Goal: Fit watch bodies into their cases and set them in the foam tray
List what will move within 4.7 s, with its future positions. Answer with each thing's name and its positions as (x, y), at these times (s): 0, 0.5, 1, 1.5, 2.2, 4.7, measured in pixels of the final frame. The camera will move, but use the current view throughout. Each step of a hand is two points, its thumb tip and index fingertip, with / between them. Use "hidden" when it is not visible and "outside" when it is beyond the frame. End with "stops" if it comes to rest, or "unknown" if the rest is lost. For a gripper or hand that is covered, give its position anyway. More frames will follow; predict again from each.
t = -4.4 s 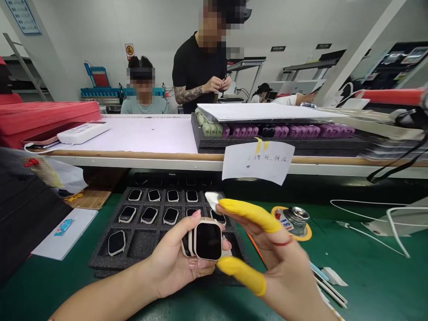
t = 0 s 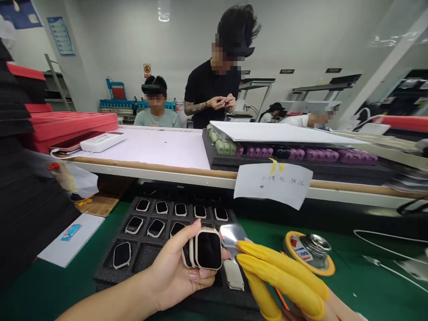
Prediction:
beige smartwatch body: (209, 250) (209, 255) (211, 256) (212, 256) (221, 259) hidden
beige smartwatch body: (193, 251) (193, 255) (194, 255) (195, 258) (189, 250) (208, 318)
beige smartwatch body: (187, 253) (187, 256) (188, 258) (188, 260) (184, 254) (190, 317)
clear plastic film: (231, 236) (241, 225) (244, 242) (218, 255) hidden hidden
left hand: (201, 219)/(217, 242) (206, 223)/(223, 243) (207, 224)/(224, 244) (207, 225)/(222, 246) (200, 220)/(200, 229) (205, 269)/(224, 312)
right hand: (253, 275)/(248, 253) (259, 270)/(259, 247) (260, 297)/(259, 272) (237, 296)/(220, 276) (213, 266)/(220, 243) unknown

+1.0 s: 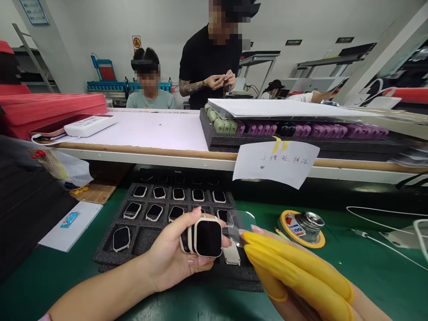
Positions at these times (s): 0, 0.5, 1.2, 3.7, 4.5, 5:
beige smartwatch body: (208, 238) (210, 238) (218, 240) hidden (197, 257) (197, 257)
beige smartwatch body: (191, 238) (192, 240) (186, 233) (205, 293) (178, 258) (175, 262)
beige smartwatch body: (185, 241) (185, 242) (180, 237) (188, 293) (159, 263) (155, 266)
clear plastic film: (243, 223) (215, 236) hidden hidden (184, 219) (195, 212)
left hand: (204, 207)/(222, 226) (204, 207)/(219, 228) (197, 203)/(197, 212) (202, 250)/(221, 287) (169, 220)/(197, 247) (169, 221)/(197, 251)
right hand: (257, 273)/(258, 252) (234, 274)/(217, 257) (211, 246)/(217, 224) unknown

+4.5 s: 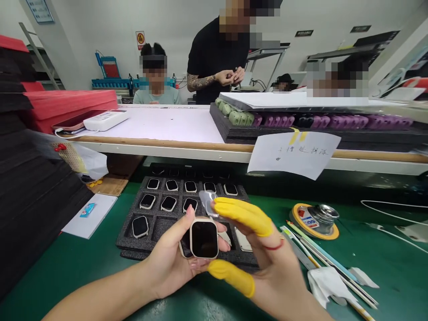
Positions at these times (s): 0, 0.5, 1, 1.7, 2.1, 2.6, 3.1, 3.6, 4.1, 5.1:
beige smartwatch body: (204, 238) (203, 241) (203, 237) (208, 243) (209, 224) hidden hidden hidden hidden hidden
beige smartwatch body: (187, 243) (184, 245) (185, 244) (190, 245) (167, 213) (190, 227) (204, 237) (205, 241) (200, 231) (199, 228)
clear plastic film: (209, 203) (220, 196) (204, 243) hidden hidden hidden (206, 230) (224, 212) (216, 207) (251, 185)
left hand: (194, 204)/(221, 230) (195, 205)/(223, 232) (193, 204)/(218, 230) (199, 208)/(220, 240) (168, 188)/(176, 198) (189, 192)/(206, 228) (203, 204)/(220, 230) (202, 205)/(225, 235) (194, 199)/(218, 224) (191, 197)/(217, 219)
right hand: (210, 254)/(221, 213) (233, 241)/(240, 204) (251, 281)/(225, 247) (201, 260)/(204, 222) (202, 234)/(203, 207) (211, 236)/(210, 213) (217, 231)/(217, 235) (227, 238)/(233, 221) (218, 244)/(210, 239) (250, 221)/(253, 209)

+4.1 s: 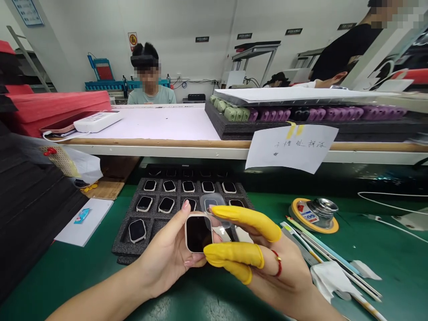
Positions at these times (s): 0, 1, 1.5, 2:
beige smartwatch body: (199, 234) (198, 230) (199, 233) (202, 246)
clear plastic film: (214, 207) (250, 182) hidden hidden
left hand: (191, 199)/(217, 224) (188, 197)/(216, 220) (195, 199)/(218, 222) (201, 215)/(211, 229)
right hand: (218, 246)/(209, 242) (250, 220)/(253, 207) unknown

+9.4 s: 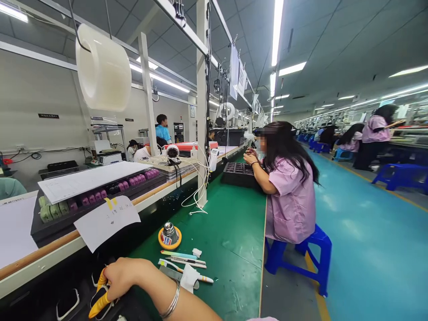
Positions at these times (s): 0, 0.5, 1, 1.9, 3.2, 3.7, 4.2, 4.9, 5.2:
stack of four beige smartwatches: hidden (61, 319) outside outside outside outside outside outside outside
right hand: (102, 308)/(109, 293) outside/(52, 312) outside outside outside outside unknown

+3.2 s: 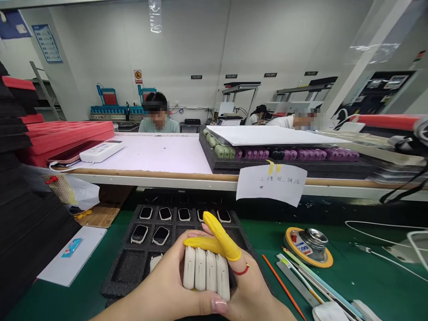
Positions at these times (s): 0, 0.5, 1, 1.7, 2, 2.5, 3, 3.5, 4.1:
stack of four beige smartwatches: (206, 271) (200, 263) (212, 271) (213, 267) (212, 269) (208, 272) (202, 274) (205, 279) (216, 273)
left hand: (231, 309)/(216, 242) (225, 293)/(208, 242) (216, 284)/(225, 246) (213, 277)/(219, 248) (214, 270)/(219, 246) (215, 275)/(218, 251) (229, 305)/(215, 252) (225, 298)/(217, 255) outside/(211, 229)
right hand: (191, 280)/(193, 235) (222, 278)/(226, 213) (191, 311)/(194, 216) (193, 285)/(196, 236) (190, 289)/(190, 234) (191, 289)/(189, 241) (193, 282)/(188, 238) (231, 243)/(214, 206) (193, 304)/(197, 225)

